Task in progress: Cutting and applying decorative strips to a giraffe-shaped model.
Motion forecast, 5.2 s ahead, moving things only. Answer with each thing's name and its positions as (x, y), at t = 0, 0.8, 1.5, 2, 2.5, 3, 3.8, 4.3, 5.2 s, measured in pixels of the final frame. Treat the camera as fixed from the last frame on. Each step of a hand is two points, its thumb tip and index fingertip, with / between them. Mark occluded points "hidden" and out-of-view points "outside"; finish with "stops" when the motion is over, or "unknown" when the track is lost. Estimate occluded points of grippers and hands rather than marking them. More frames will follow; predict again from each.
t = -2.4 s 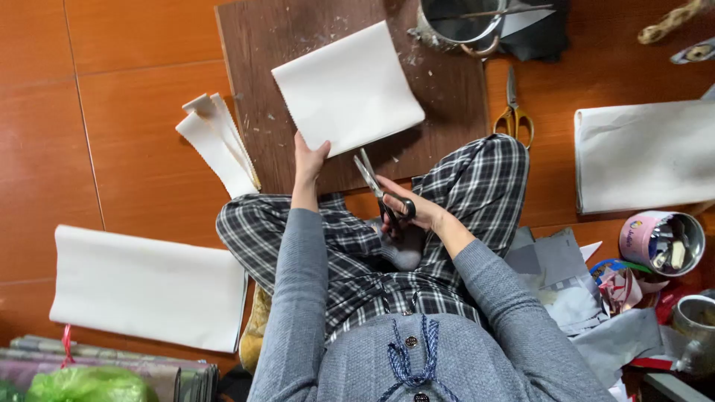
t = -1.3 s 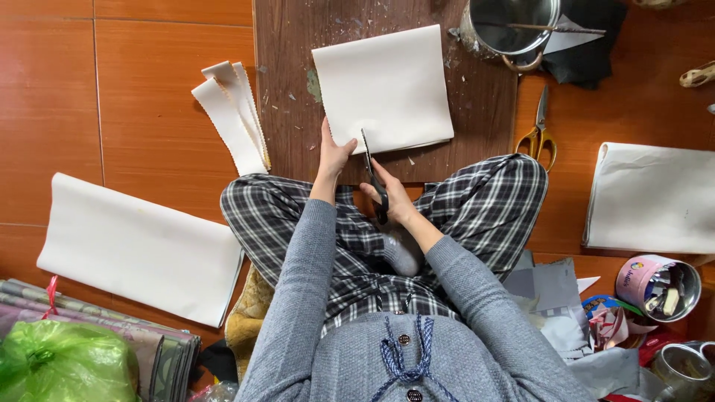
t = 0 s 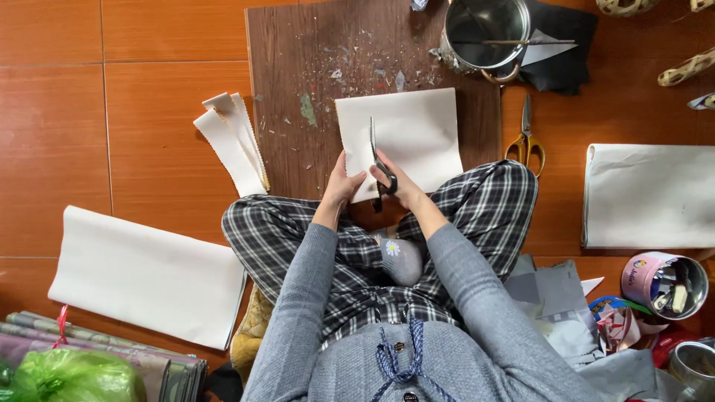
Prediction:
black-handled pinking shears: (379, 165) (366, 153) (369, 134) (367, 132) (419, 170) (412, 166) (386, 201) (366, 192) (370, 188)
folded white paper sheet: (402, 142) (396, 141) (400, 135) (408, 145) (408, 145) (403, 143) (347, 110) (360, 117) (373, 131)
white paper strip: hidden hidden hidden (321, 126) (215, 139) hidden hidden hidden hidden
left hand: (370, 172)/(347, 144) (356, 169)/(332, 137) (360, 161)/(335, 132) (328, 154)/(303, 120) (235, 166)/(189, 145) (369, 166)/(362, 162) (342, 155)/(309, 134) (352, 160)/(321, 136) (361, 171)/(333, 144)
right hand: (360, 160)/(368, 142) (349, 158)/(365, 132) (350, 136)/(364, 109) (351, 140)/(363, 111) (403, 172)/(419, 148) (394, 167)/(405, 170) (382, 202)/(387, 181) (351, 200)/(359, 170) (350, 191)/(364, 168)

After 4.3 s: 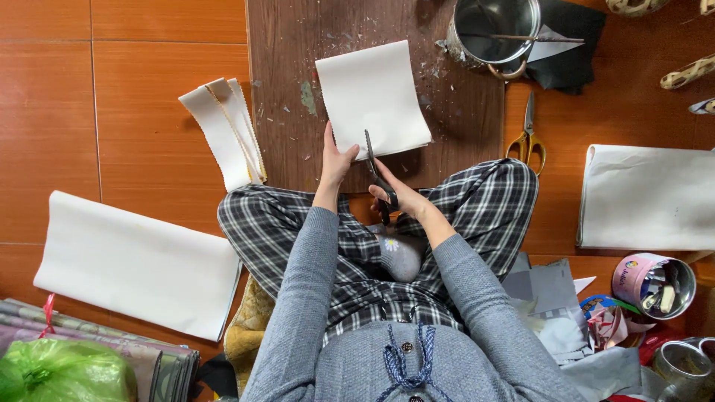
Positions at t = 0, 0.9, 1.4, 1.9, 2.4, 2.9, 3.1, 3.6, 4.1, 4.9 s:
black-handled pinking shears: (378, 179) (380, 175) (382, 169) (389, 154) (388, 140) (386, 137) (386, 121) (381, 138) (383, 124) (432, 149)
folded white paper sheet: (372, 100) (384, 116) (389, 130) (399, 135) (398, 130) (397, 129) (397, 131) (406, 129) (400, 128) (410, 132)
white paper strip: hidden hidden hidden hidden hidden hidden hidden hidden (367, 141) (246, 101)
left hand: (360, 146)/(328, 120) (369, 157)/(341, 128) (367, 157)/(343, 126) (376, 161)/(353, 128) (372, 158)/(349, 125) (377, 156)/(354, 121) (376, 159)/(354, 123) (378, 151)/(356, 122) (374, 162)/(356, 128) (268, 123)/(231, 97)
right hand: (362, 186)/(370, 155) (359, 177)/(374, 154) (359, 167)/(373, 143) (372, 153)/(381, 133) (372, 139)/(386, 120) (365, 136)/(380, 111) (362, 119)/(376, 96) (359, 135)/(376, 108) (366, 125)/(380, 104) (422, 166)/(429, 129)

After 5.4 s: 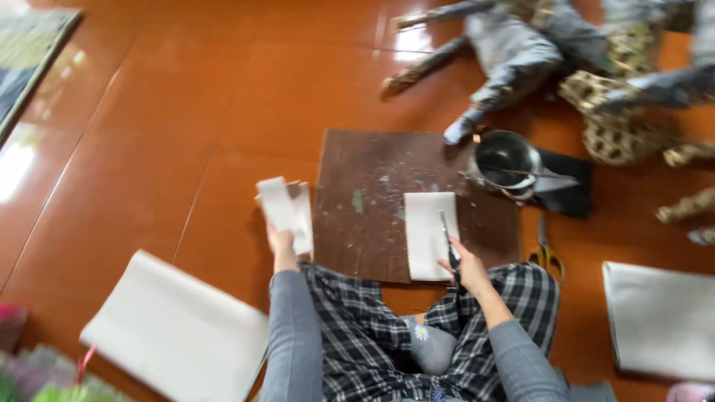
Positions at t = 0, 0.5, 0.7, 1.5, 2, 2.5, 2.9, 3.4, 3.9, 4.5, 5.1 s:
black-handled pinking shears: (450, 251) (448, 254) (443, 251) (442, 253) (442, 252) (422, 271) (404, 260) (405, 267) (409, 269) (415, 254) (424, 244)
folded white paper sheet: (430, 234) (430, 234) (430, 234) (431, 233) (410, 221) (372, 191) (391, 200) (394, 209) (402, 222) (410, 230) (420, 238)
left hand: (290, 229)/(270, 210) (347, 230)/(346, 221) (397, 257)/(392, 250) (428, 268)/(414, 244) (413, 253)/(394, 233) (382, 222)/(356, 207) (397, 233)/(370, 211) (396, 242)/(373, 222) (396, 243)/(376, 220) (405, 252)/(384, 228) (413, 259)/(396, 230)
right hand: (436, 264)/(448, 239) (433, 264)/(451, 256) (426, 261)/(444, 262) (435, 263)/(446, 262) (429, 253)/(436, 259) (415, 274)/(418, 251) (392, 267)/(403, 241) (394, 270)/(402, 249) (396, 267)/(406, 251) (402, 250)/(413, 238) (416, 232)/(425, 224)

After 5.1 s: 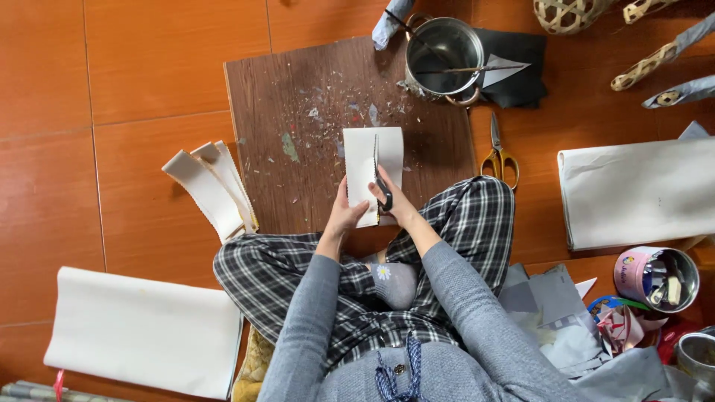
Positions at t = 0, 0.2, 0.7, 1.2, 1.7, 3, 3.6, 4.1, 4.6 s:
black-handled pinking shears: (379, 182) (378, 185) (379, 168) (377, 155) (444, 132) (449, 145) stops
folded white paper sheet: (375, 172) (376, 173) (378, 172) (378, 173) (386, 174) (387, 176) (387, 179) (336, 122) (337, 194)
bundle of white paper strips: (214, 190) (214, 190) (214, 190) (214, 190) (214, 190) (236, 181) (246, 181) (269, 172) (330, 192)
left hand: (371, 201)/(347, 171) (375, 201)/(351, 171) (375, 201)/(351, 169) (378, 201)/(354, 169) (259, 183)/(224, 166) (262, 198)/(231, 202) (264, 199)/(246, 198) (278, 179)/(243, 162) (321, 188)/(325, 192)
right hand: (363, 178)/(375, 160) (358, 186)/(375, 165) (359, 168)/(376, 148) (359, 157)/(376, 139) (428, 160)/(442, 135) (382, 194)/(404, 175) (379, 190)/(396, 178) (332, 141)/(353, 90) (335, 196)/(341, 193)

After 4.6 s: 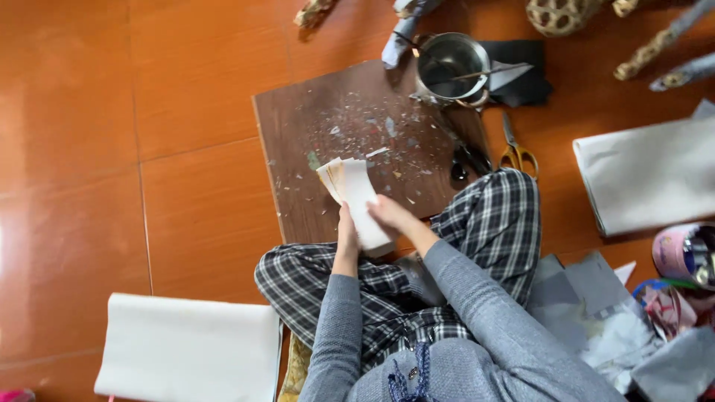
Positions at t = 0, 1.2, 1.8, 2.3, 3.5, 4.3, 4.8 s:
bundle of white paper strips: (354, 203) (658, 129) (576, 201) (573, 216) stops
paper-wrapped woven giraffe model: (404, 25) (404, 25) (404, 25) (404, 25) hidden (312, 128) (303, 133)
left hand: (347, 197)/(350, 203) (397, 226)/(394, 220) (389, 202)/(386, 208) (384, 97)/(386, 92) unknown
right hand: (360, 204)/(366, 203) (643, 176)/(645, 162) (547, 176)/(550, 169) (490, 160)/(493, 161) (501, 157)/(501, 165) outside (514, 119)/(518, 108)

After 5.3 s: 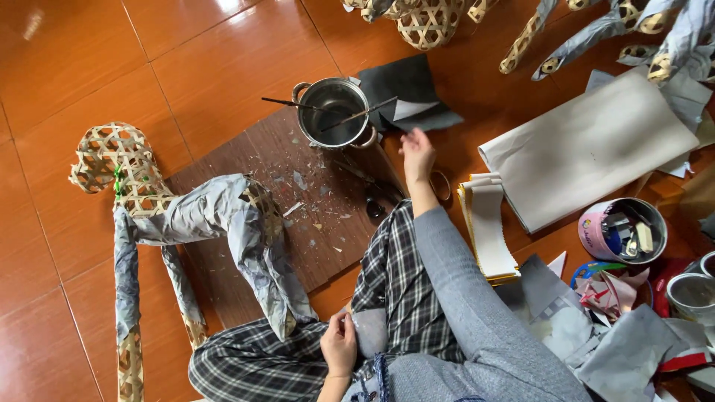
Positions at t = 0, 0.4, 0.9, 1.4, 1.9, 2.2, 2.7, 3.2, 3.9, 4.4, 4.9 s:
black paper sheet: (422, 113) (361, 222) (347, 314) (351, 325) (350, 303) (342, 316) (337, 307) (285, 320) (295, 318) (282, 319) (303, 315)
white triangular paper scrap: (410, 109) (355, 209) (352, 282) (349, 289) (398, 171) (408, 133) stops
left hand: (348, 317)/(348, 316) (351, 317)/(351, 310) (327, 300)/(332, 295) (325, 304)/(337, 301) (317, 304)/(325, 295) (315, 309)/(319, 304) (332, 332)/(323, 316) (261, 361)/(258, 343) (278, 319)/(297, 305) (294, 312)/(282, 303) (287, 300)/(276, 288)
right hand: (404, 142)/(412, 130) (364, 264)/(361, 256) (352, 331)/(348, 324) (346, 309)/(338, 290) (382, 216)/(387, 212) (337, 271)/(330, 287) (342, 273)/(340, 262) (329, 300)/(329, 292) (328, 343)/(304, 345) (274, 302)/(279, 295) (278, 296)/(283, 289)

